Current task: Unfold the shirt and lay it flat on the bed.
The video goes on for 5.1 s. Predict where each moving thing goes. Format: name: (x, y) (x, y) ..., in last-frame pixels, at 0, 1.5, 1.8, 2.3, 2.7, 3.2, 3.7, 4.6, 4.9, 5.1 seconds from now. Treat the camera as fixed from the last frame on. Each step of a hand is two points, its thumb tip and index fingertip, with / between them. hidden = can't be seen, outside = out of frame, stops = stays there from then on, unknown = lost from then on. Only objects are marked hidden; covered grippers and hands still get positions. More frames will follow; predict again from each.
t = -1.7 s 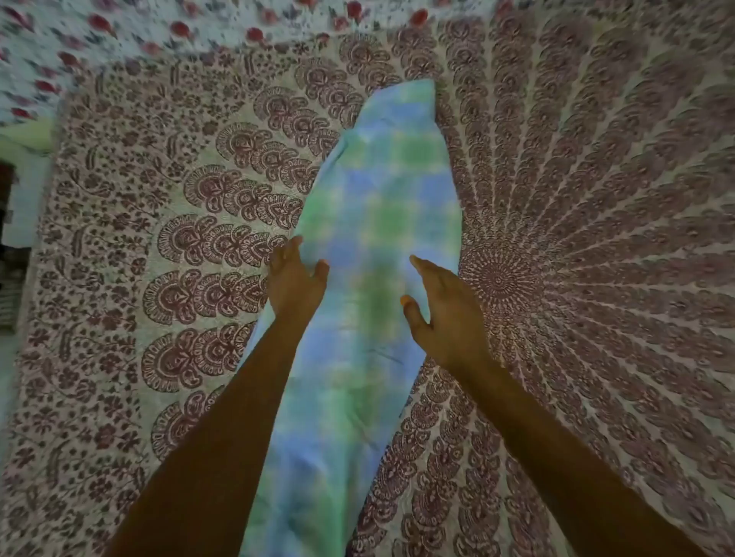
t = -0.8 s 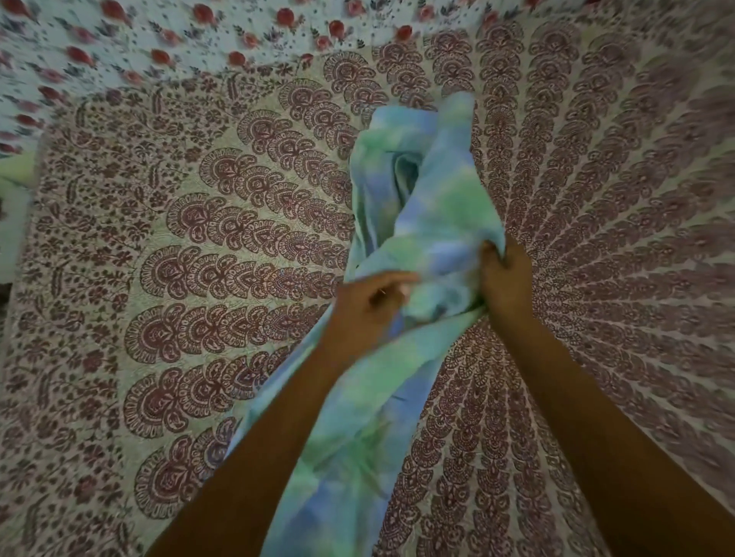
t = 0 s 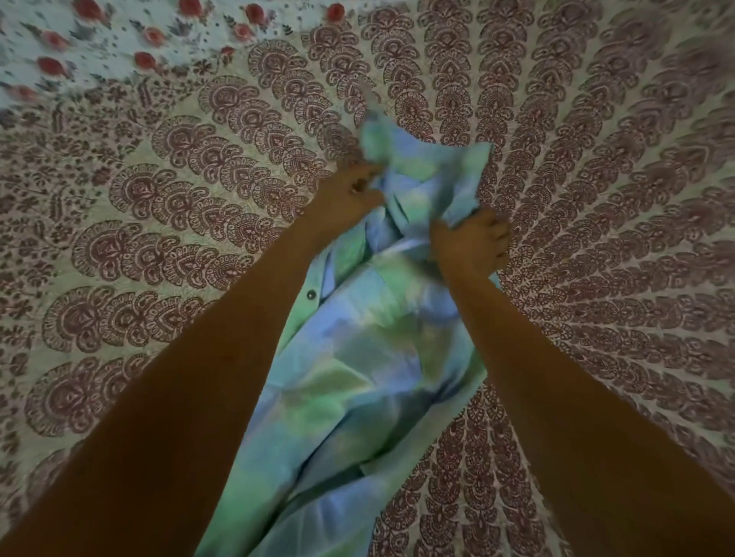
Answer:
green and blue plaid shirt: (367, 345) hidden hidden hidden hidden hidden hidden (556, 427) (514, 400) (514, 400)

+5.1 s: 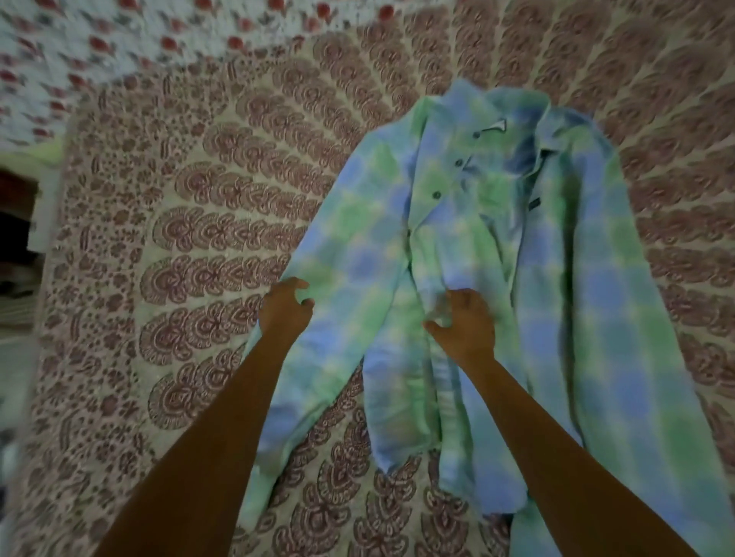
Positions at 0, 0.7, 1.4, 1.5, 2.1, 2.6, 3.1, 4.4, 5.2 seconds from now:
green and blue plaid shirt: (482, 293) (470, 312) (333, 354) (295, 358) (291, 324) (357, 332) (469, 318) (497, 323) (473, 353)
left hand: (309, 301)/(304, 287) (234, 372)/(221, 341) (110, 392)/(102, 392) (73, 383)/(47, 392) (123, 405)/(134, 401) (141, 426)/(122, 413) (356, 436)/(341, 387) (395, 421)/(399, 406) (276, 501)/(294, 477)
right hand: (429, 324)/(448, 297) (382, 364)/(384, 344) (172, 423)/(189, 394) (139, 419)/(150, 388) (150, 414)/(140, 406) (218, 416)/(216, 413) (426, 403)/(424, 393) (529, 443)/(521, 428) (493, 468)/(476, 462)

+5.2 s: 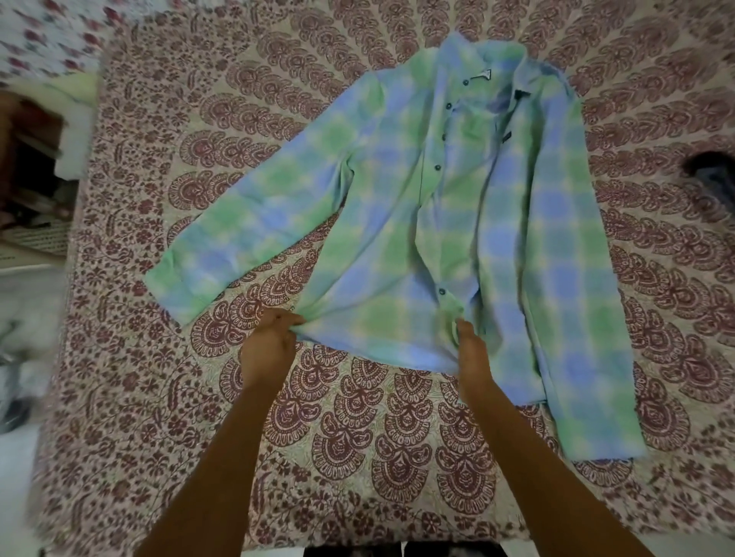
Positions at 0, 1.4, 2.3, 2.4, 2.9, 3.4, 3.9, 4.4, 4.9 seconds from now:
green and blue plaid shirt: (442, 224) (452, 225) (438, 227) (436, 229) (444, 231) (449, 224) (483, 215) (497, 215) (477, 215)
left hand: (284, 335)/(298, 323) (304, 346)/(307, 334) (283, 334)/(291, 323) (290, 339)/(294, 332) (376, 292)/(379, 282) (510, 293)/(487, 296) (509, 282)/(493, 277) (513, 331)/(495, 321) (500, 358)/(494, 351)
right hand: (453, 321)/(441, 323) (449, 384)/(459, 363) (440, 345)/(456, 362) (439, 350)/(459, 356) (499, 332)/(505, 326) (573, 349)/(631, 358) outside/(729, 382) outside (543, 383)/(565, 348)

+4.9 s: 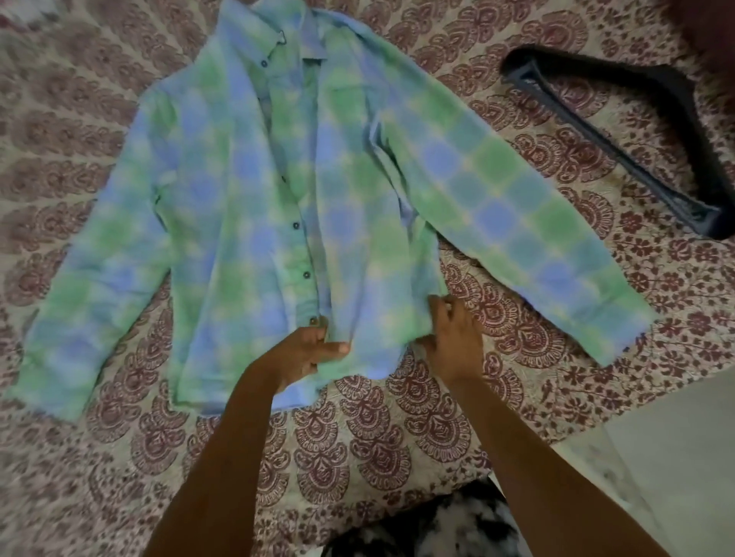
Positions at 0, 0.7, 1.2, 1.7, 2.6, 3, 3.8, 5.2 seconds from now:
green and blue plaid shirt: (293, 212) (291, 227) (291, 229) (292, 230) (302, 229) (299, 227) (297, 210) (298, 172)
left hand: (353, 353)/(354, 343) (296, 358)/(290, 356) (282, 356)/(283, 351) (284, 362)/(286, 359) (305, 371)/(290, 384) (294, 372)/(280, 370) (255, 108)/(265, 107) (247, 27)/(250, 41)
right hand: (422, 347)/(432, 307) (447, 324)/(444, 315) (437, 329)/(447, 312) (451, 334)/(449, 324) (482, 336)/(481, 330) (472, 366)/(494, 352) (315, 106)/(317, 108) (280, 13)/(290, 14)

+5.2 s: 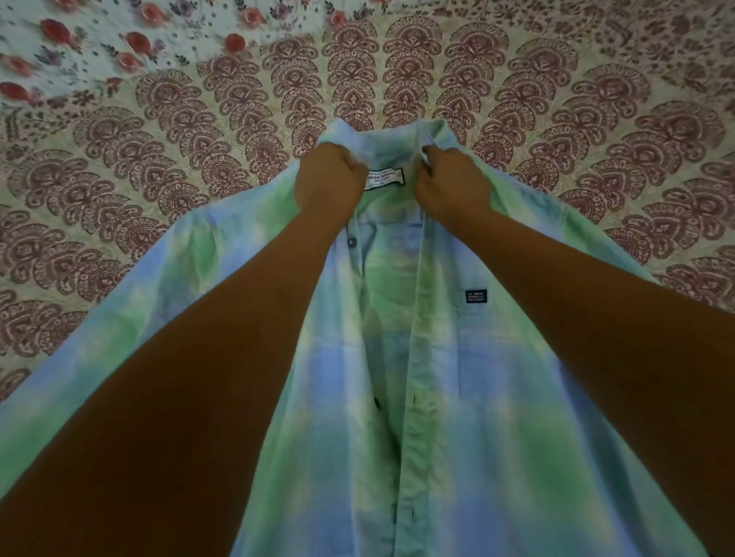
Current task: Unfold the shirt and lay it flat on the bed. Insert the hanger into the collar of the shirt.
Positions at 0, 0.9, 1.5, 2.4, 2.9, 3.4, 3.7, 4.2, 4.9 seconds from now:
green and blue plaid shirt: (396, 385) (398, 381) (407, 501) (398, 427) (385, 403) stops
left hand: (361, 163)/(357, 180) (351, 216)/(365, 194) outside outside outside outside outside outside outside/(693, 281)
right hand: (418, 155)/(422, 156) (401, 210)/(406, 182) outside outside outside outside outside outside outside

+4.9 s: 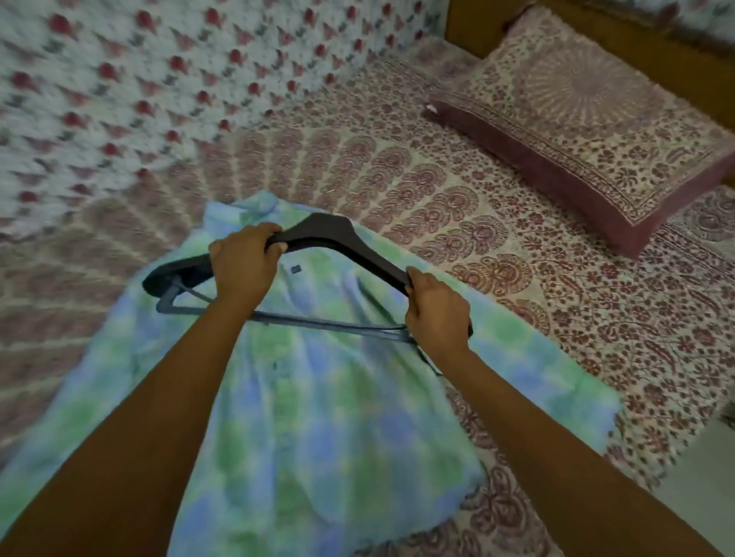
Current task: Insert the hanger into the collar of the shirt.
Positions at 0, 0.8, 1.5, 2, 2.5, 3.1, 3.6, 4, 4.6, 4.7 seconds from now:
green and blue plaid shirt: (293, 385) (293, 385) (293, 385) (293, 385) (304, 344) (297, 330) (297, 333) (301, 334) (304, 339) (304, 341)
black hanger with grey bar: (316, 266) (193, 280) (162, 275) (159, 282) (180, 281) (221, 240) (252, 224) (258, 218) (280, 209) (281, 203)
left hand: (279, 237)/(274, 224) (124, 271)/(125, 262) (96, 272)/(91, 264) (92, 282)/(92, 275) (124, 281)/(119, 273) (164, 235)/(157, 228) (212, 216)/(208, 205) (224, 208)/(219, 197) (230, 270)/(239, 269) (239, 259)/(231, 257)
right hand: (413, 289)/(411, 262) (279, 247)/(298, 226) (253, 256)/(269, 238) (269, 230)/(273, 233) (251, 233)/(272, 227) (290, 180)/(288, 189) (249, 193)/(246, 194) (251, 201)/(262, 180) (291, 189)/(287, 169) (291, 187)/(287, 167)

